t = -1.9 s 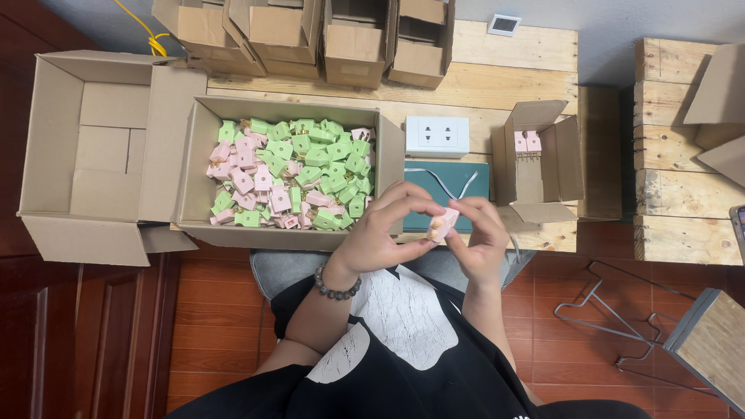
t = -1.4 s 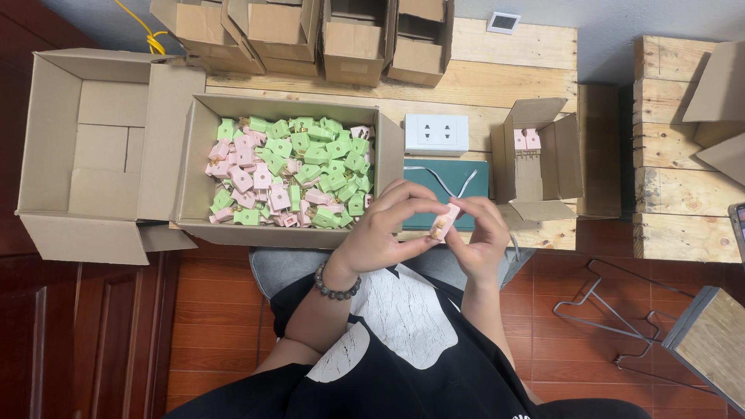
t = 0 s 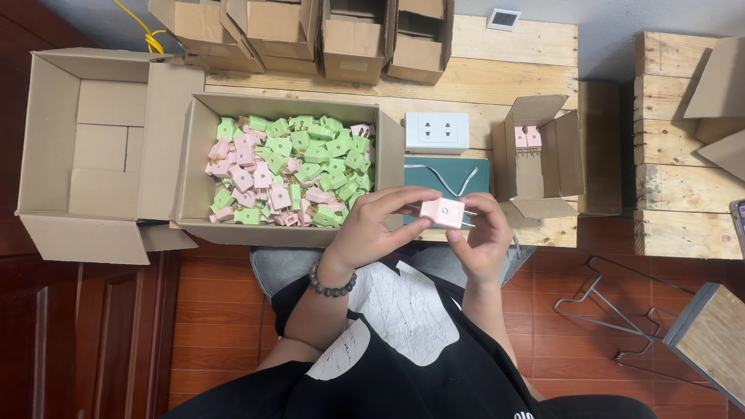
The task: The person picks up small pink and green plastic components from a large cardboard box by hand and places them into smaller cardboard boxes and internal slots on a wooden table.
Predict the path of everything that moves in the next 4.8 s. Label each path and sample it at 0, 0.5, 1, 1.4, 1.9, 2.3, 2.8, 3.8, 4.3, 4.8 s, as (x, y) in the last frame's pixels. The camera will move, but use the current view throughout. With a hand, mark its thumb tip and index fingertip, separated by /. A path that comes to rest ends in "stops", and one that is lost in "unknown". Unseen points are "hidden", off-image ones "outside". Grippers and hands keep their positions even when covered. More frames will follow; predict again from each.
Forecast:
left hand: (430, 224)/(437, 195) (425, 211)/(434, 192) (433, 230)/(426, 199) (429, 217)/(434, 193) (433, 221)/(441, 195) (451, 235)/(462, 211) (428, 227)/(429, 190) (430, 218)/(442, 200) (434, 221)/(448, 204) (430, 218)/(443, 190)
right hand: (447, 227)/(464, 202) (442, 226)/(463, 205) (457, 230)/(456, 216) (444, 231)/(466, 208) (442, 221)/(464, 201) (434, 220)/(452, 197) (450, 228)/(459, 203) (444, 224)/(457, 217) (441, 227)/(459, 213) (441, 235)/(473, 203)

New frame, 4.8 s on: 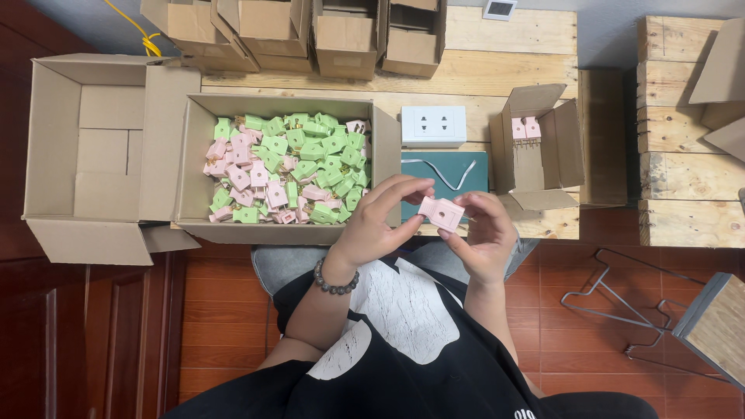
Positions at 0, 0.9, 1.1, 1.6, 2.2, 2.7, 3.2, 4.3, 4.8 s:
pink plastic plug: (441, 213) (445, 216) (446, 221) (441, 211) (443, 213) (443, 215) (421, 188) hidden (441, 96)
left hand: (423, 213)/(435, 184) (431, 229)/(431, 188) (435, 235)/(434, 191) (428, 219)/(433, 184) (425, 217)/(437, 190) (442, 230)/(454, 208) (422, 199)/(428, 175) (427, 121)/(426, 121) (430, 110)/(441, 91)
right hand: (437, 229)/(468, 196) (449, 227)/(458, 199) (454, 226)/(452, 205) (445, 227)/(467, 197) (445, 223)/(458, 207) (442, 216)/(448, 195) (429, 187)/(425, 171) (417, 161)/(428, 132) (417, 161)/(425, 131)

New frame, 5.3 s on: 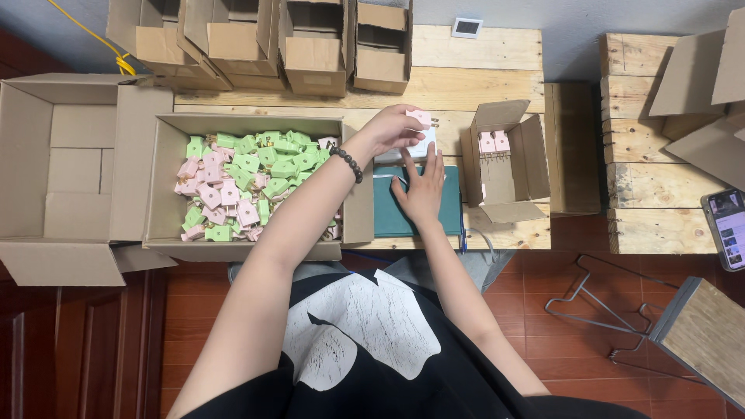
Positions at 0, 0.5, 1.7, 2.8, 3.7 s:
pink plastic plug: (419, 119) hidden (414, 119) (503, 178) (480, 194)
left hand: (424, 128)/(424, 115) (415, 142)/(410, 137) (422, 136)/(414, 117) (360, 214)/(364, 205) (357, 214)/(362, 210)
right hand: (395, 177)/(403, 150) (396, 177)/(405, 152) (394, 182)/(405, 155) (503, 180)/(503, 167) (482, 186)/(482, 166)

